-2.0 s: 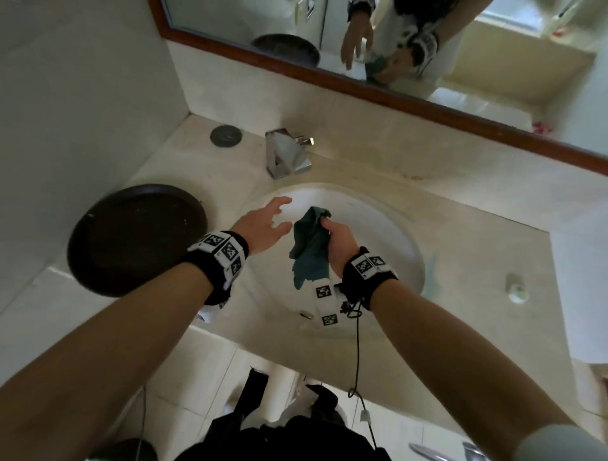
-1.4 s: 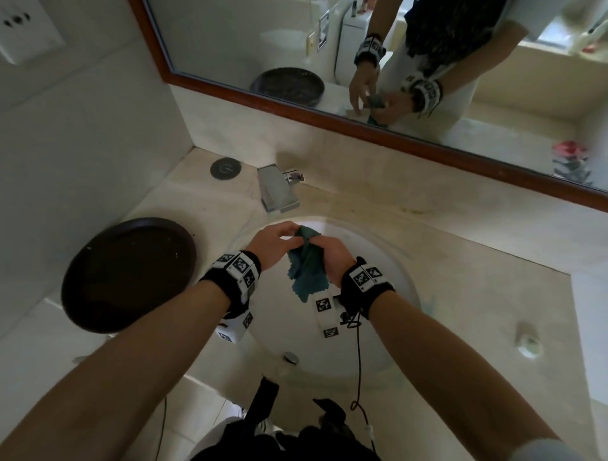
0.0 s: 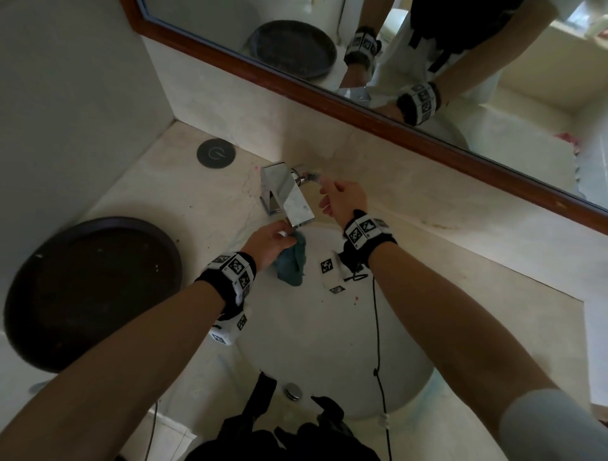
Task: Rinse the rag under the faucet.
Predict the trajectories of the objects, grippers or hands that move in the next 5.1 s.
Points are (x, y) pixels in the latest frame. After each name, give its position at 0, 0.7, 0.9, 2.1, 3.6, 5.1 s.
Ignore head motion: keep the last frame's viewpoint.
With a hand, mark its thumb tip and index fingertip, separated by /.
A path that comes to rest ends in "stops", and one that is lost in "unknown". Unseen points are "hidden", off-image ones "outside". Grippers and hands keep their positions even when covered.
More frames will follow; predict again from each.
dark green rag: (291, 259) (306, 258) (306, 257) (300, 253) (332, 247) (307, 280)
left hand: (299, 240)/(298, 238) (311, 237)/(310, 227) (309, 251)/(307, 246) (282, 228)/(275, 229) (292, 227)/(294, 220) (252, 255)/(261, 246)
right hand: (322, 176)/(319, 196) (317, 225)/(309, 233) (311, 229)/(312, 231) (316, 255)/(319, 250) (360, 217)/(364, 220) (337, 256)/(354, 271)

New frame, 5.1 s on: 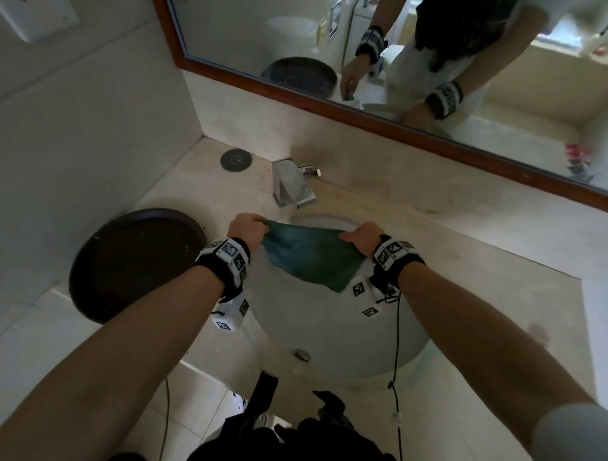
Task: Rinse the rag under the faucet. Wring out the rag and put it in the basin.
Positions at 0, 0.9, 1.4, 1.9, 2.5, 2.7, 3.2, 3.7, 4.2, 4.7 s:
dark green rag: (312, 254) (318, 266) (343, 251) (351, 236) (354, 250) (351, 244) (336, 243) (351, 251) (338, 245) (347, 248)
left hand: (265, 231)/(272, 226) (321, 249)/(325, 208) (328, 253)/(323, 211) (360, 258)/(350, 229) (359, 255)/(354, 254) (361, 250)/(355, 252) (345, 254)/(330, 263) (349, 232)/(338, 252) (343, 230)/(341, 247) (342, 226)/(330, 242)
right hand: (337, 234)/(353, 245) (334, 234)/(330, 236) (352, 231)/(345, 229) (363, 217)/(359, 216) (388, 236)/(388, 241) (368, 221)/(350, 223) (347, 232)/(347, 233) (356, 221)/(351, 240) (355, 215)/(350, 241) (342, 250)/(338, 257)

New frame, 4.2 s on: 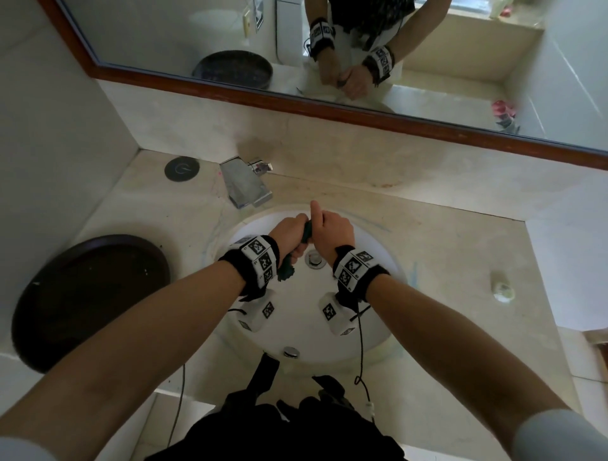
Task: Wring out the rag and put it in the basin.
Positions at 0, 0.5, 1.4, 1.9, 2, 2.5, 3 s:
dark green rag: (303, 236) (313, 237) (330, 239) (323, 245) (322, 246) (315, 251) (209, 238)
left hand: (305, 219)/(306, 237) (304, 216)/(295, 235) (315, 227)/(314, 242) (317, 241)/(314, 241) (321, 239)/(316, 249) (304, 227)/(286, 251) (178, 233)/(180, 239)
right hand: (313, 203)/(314, 229) (309, 239)/(306, 248) (333, 208)/(327, 229) (335, 217)/(336, 246) (335, 222)/(336, 246) (319, 231)/(322, 260) (213, 229)/(217, 233)

